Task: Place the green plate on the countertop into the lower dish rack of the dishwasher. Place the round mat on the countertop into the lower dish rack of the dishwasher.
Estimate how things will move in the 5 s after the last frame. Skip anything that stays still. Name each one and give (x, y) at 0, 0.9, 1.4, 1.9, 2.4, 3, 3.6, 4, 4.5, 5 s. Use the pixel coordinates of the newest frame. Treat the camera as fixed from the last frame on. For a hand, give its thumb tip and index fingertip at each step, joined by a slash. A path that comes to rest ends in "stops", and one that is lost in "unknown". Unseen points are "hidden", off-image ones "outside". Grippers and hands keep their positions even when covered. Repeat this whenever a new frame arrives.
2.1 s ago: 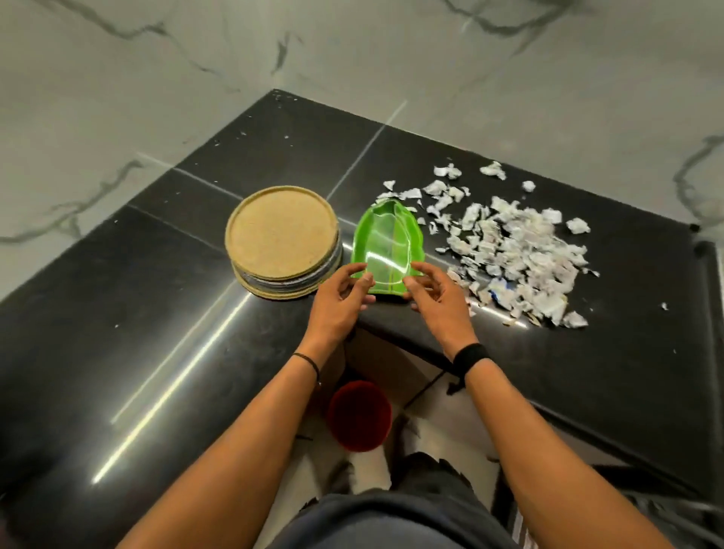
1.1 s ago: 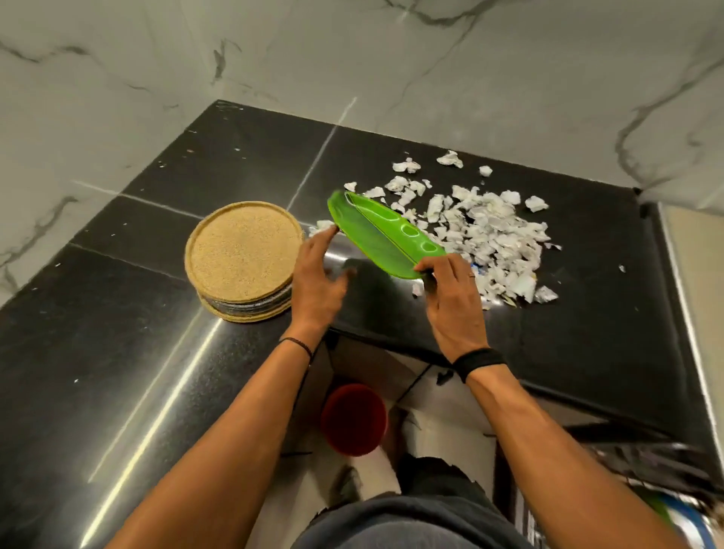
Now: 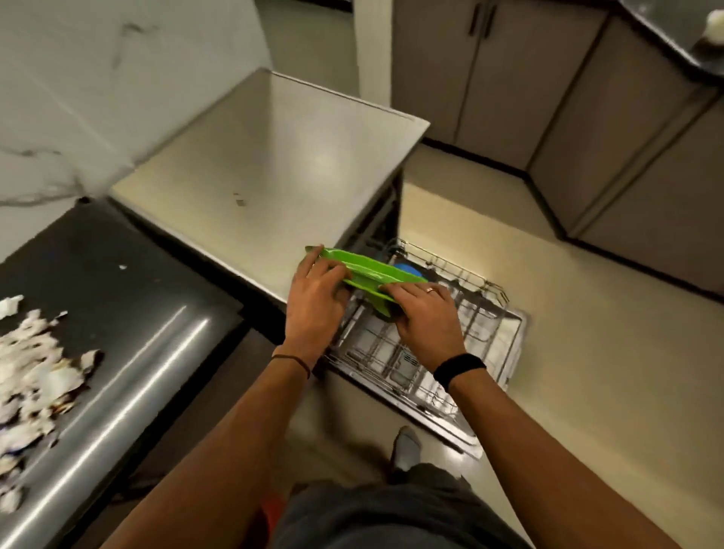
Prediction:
green leaf-shaped plate: (368, 273) (384, 313) stops
left hand: (337, 289)/(341, 280) (373, 318)/(375, 317) (376, 308)/(374, 309) (380, 306)/(377, 305) (396, 308)/(395, 304) (389, 316)/(387, 306) (54, 458)/(66, 433) outside outside outside
right hand: (393, 306)/(386, 292) (392, 328)/(387, 320) (388, 317)/(387, 315) (389, 308)/(390, 313) (412, 305)/(412, 303) (418, 313)/(413, 305) (123, 392)/(118, 379) outside outside outside

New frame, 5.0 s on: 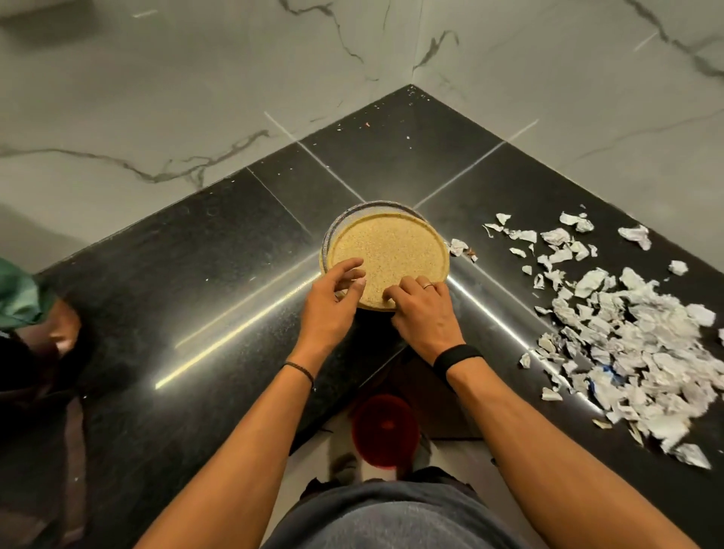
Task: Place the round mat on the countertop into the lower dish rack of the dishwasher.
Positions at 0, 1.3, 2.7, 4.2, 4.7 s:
round tan plate: (388, 259) outside outside hidden outside
left hand: (362, 280)/(364, 259) outside outside outside (577, 428)/(590, 419)
right hand: (403, 317)/(391, 301) outside outside outside (632, 499)/(644, 471)

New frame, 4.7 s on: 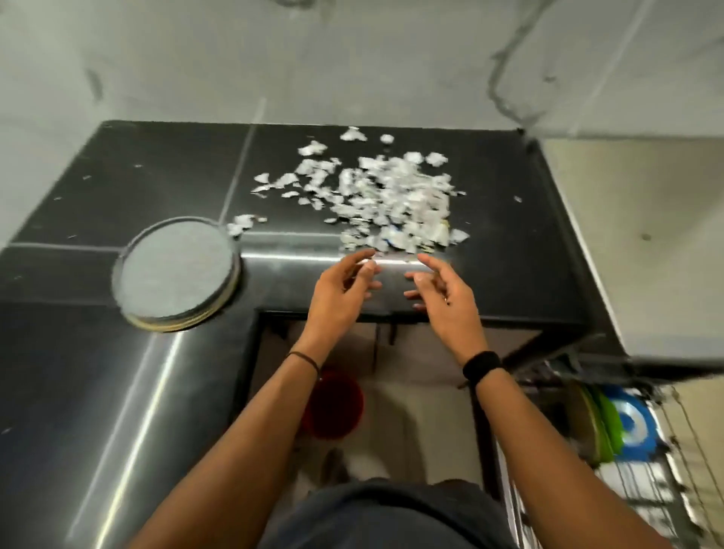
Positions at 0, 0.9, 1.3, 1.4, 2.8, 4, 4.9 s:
grey speckled plate: (173, 268) (157, 259) (173, 260) (179, 261) outside (575, 415) (587, 421)
left hand: (369, 264)/(375, 254) (133, 309)/(122, 298) (183, 319)/(167, 282) (198, 319)/(183, 278) outside (560, 394)/(570, 403) (591, 416)/(580, 411)
right hand: (419, 276)/(416, 257) (220, 304)/(193, 301) (236, 293)/(216, 288) (241, 282)/(220, 280) outside (571, 430)/(578, 416) (594, 426)/(583, 428)

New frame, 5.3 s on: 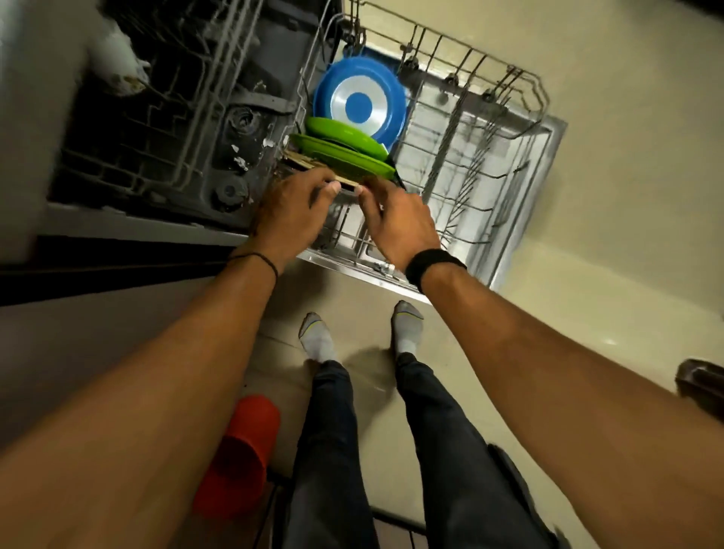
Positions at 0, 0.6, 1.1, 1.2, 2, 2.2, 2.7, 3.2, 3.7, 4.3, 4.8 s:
grey speckled plate: outside outside outside outside outside outside outside outside hidden (333, 393) (343, 259)
left hand: (334, 183)/(335, 181) (409, 310)/(385, 225) unknown
right hand: (360, 187)/(359, 190) (628, 274)/(555, 181) unknown

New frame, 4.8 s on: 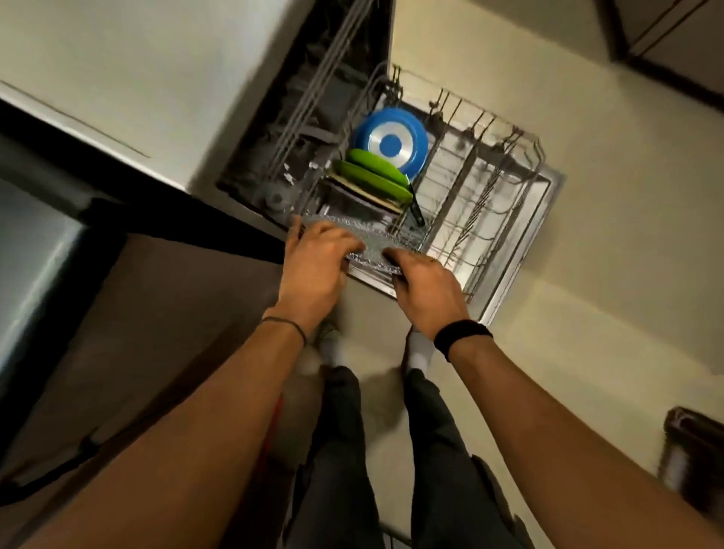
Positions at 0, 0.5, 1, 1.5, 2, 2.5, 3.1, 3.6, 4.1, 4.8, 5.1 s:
grey speckled plate: (368, 246) (356, 229) (350, 216) (361, 207) stops
left hand: (334, 267)/(357, 250) (326, 231)/(348, 222) (344, 215)/(335, 210) (352, 204)/(347, 197) (385, 232)/(379, 210) (331, 289)/(339, 256) outside outside outside outside outside
right hand: (397, 275)/(385, 247) (374, 247)/(369, 227) (355, 218)/(356, 216) (369, 210)/(373, 210) (418, 225)/(418, 213) (474, 263)/(448, 231) outside outside outside outside outside

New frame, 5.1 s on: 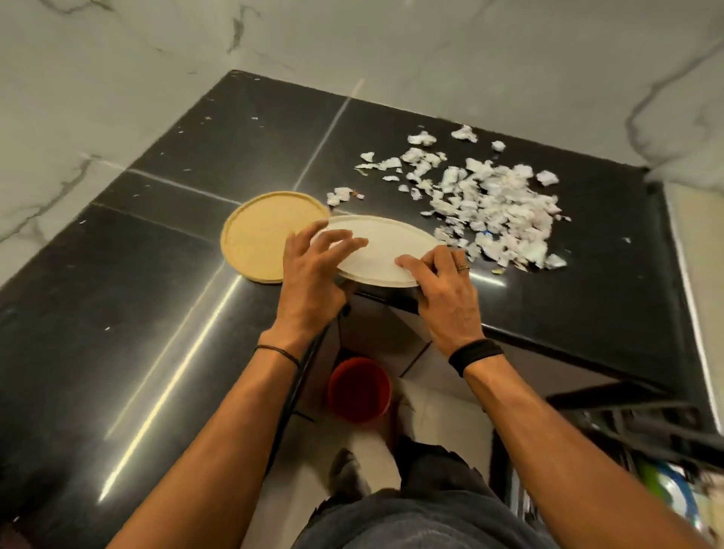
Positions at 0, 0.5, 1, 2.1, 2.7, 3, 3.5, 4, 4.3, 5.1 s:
round white plate: (377, 250) (643, 361) outside (597, 473) (606, 475) (612, 479) (650, 509) (650, 509) hidden hidden
left hand: (352, 280)/(361, 241) (604, 359)/(637, 358) outside (592, 453)/(600, 465) (607, 469)/(600, 461) (611, 473)/(612, 468) (715, 539)/(701, 529) outside (723, 501)/outside (323, 267)/(317, 246)
right hand: (428, 282)/(409, 258) (677, 412)/(695, 388) outside (593, 490)/(600, 476) (612, 484)/(602, 482) (623, 494)/(615, 495) outside outside outside (383, 264)/(378, 244)

